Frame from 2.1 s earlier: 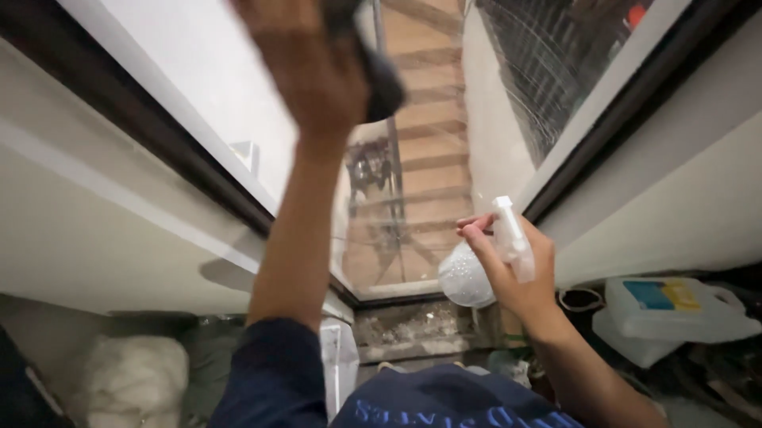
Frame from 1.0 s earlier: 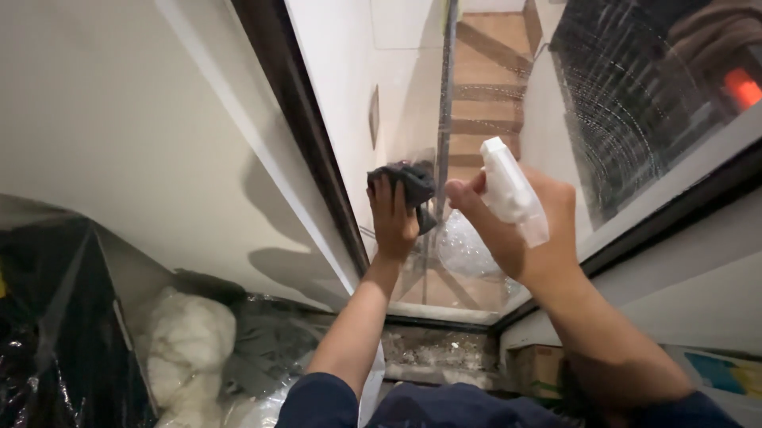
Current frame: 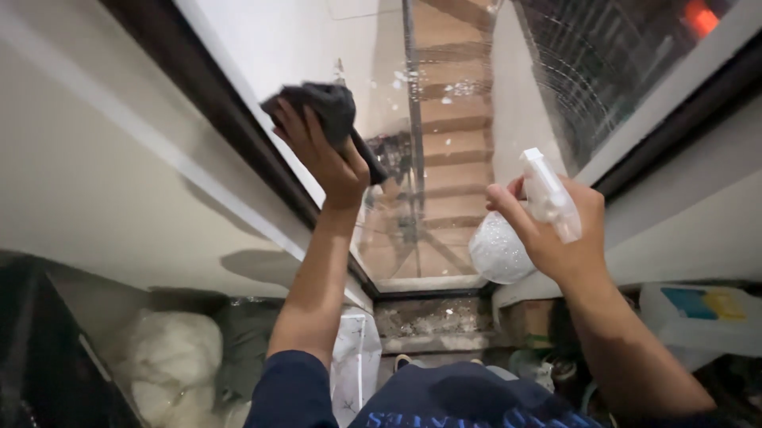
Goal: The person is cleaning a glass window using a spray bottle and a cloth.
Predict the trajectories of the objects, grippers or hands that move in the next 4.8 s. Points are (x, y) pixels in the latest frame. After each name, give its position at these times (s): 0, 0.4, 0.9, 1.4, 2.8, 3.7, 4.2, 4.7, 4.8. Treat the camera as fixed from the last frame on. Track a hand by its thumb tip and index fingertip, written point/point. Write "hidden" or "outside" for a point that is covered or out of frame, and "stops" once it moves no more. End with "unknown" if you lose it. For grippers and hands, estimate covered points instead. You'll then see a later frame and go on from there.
dark gray cloth: (324, 119) (378, 54) (594, 86) (469, 166) (642, 52) outside (311, 137) (316, 146) (323, 144)
clear spray bottle with white trigger: (519, 226) (563, 244) (617, 275) (588, 278) (562, 270) (447, 181) (326, 102) (301, 87) (332, 87)
left hand: (343, 132)/(307, 106) (402, 78)/(367, 42) (598, 104)/(616, 63) (470, 176)/(463, 155) (602, 81)/(660, 34) (217, 3)/outside (333, 153)/(307, 128) (335, 163)/(313, 138) (333, 160)/(311, 136)
right hand: (492, 190)/(505, 197) (548, 205)/(558, 212) (611, 235)/(616, 241) (579, 242)/(583, 245) (550, 236)/(554, 238) (408, 149)/(423, 148) (258, 72)/(297, 65) (217, 39)/(268, 48) (260, 45)/(305, 52)

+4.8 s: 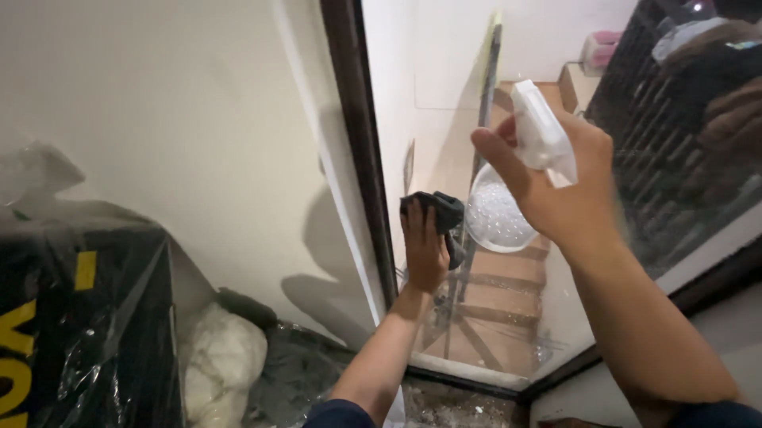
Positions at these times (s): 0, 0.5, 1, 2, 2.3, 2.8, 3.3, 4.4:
dark gray cloth: (437, 215) (421, 154) (502, 63) (707, 213) (501, 216) (482, 83) outside (462, 215)
clear spray bottle with white trigger: (514, 178) (653, 227) (734, 261) outside (684, 316) (658, 336) outside (636, 317)
left hand: (440, 230)/(430, 206) (430, 170)/(409, 144) (514, 85)/(499, 45) (689, 240)/(721, 206) (508, 231)/(504, 206) (503, 94)/(475, 52) outside (467, 230)/(461, 205)
right hand: (472, 141)/(496, 150) (629, 172)/(638, 183) (717, 205)/(726, 213) outside (681, 270)/(683, 271) (649, 287)/(649, 288) outside (621, 276)/(619, 277)

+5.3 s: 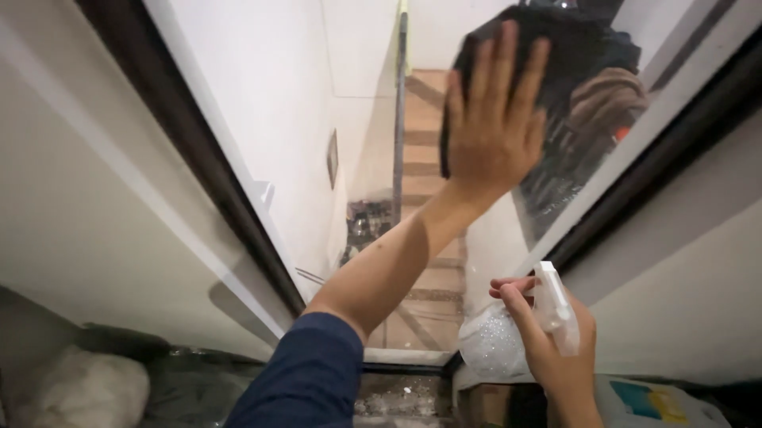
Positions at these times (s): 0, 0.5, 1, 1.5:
dark gray cloth: (506, 77) (572, 216) (393, 255) (282, 164)
clear spray bottle with white trigger: (514, 327) (570, 356) (520, 353) (461, 356)
left hand: (536, 101)/(534, 50) (567, 233)/(593, 207) (391, 264)/(389, 246) (297, 178)/(267, 150)
right hand: (510, 291)/(511, 290) (564, 319)/(563, 318) (511, 313)/(511, 312) (441, 318)/(451, 323)

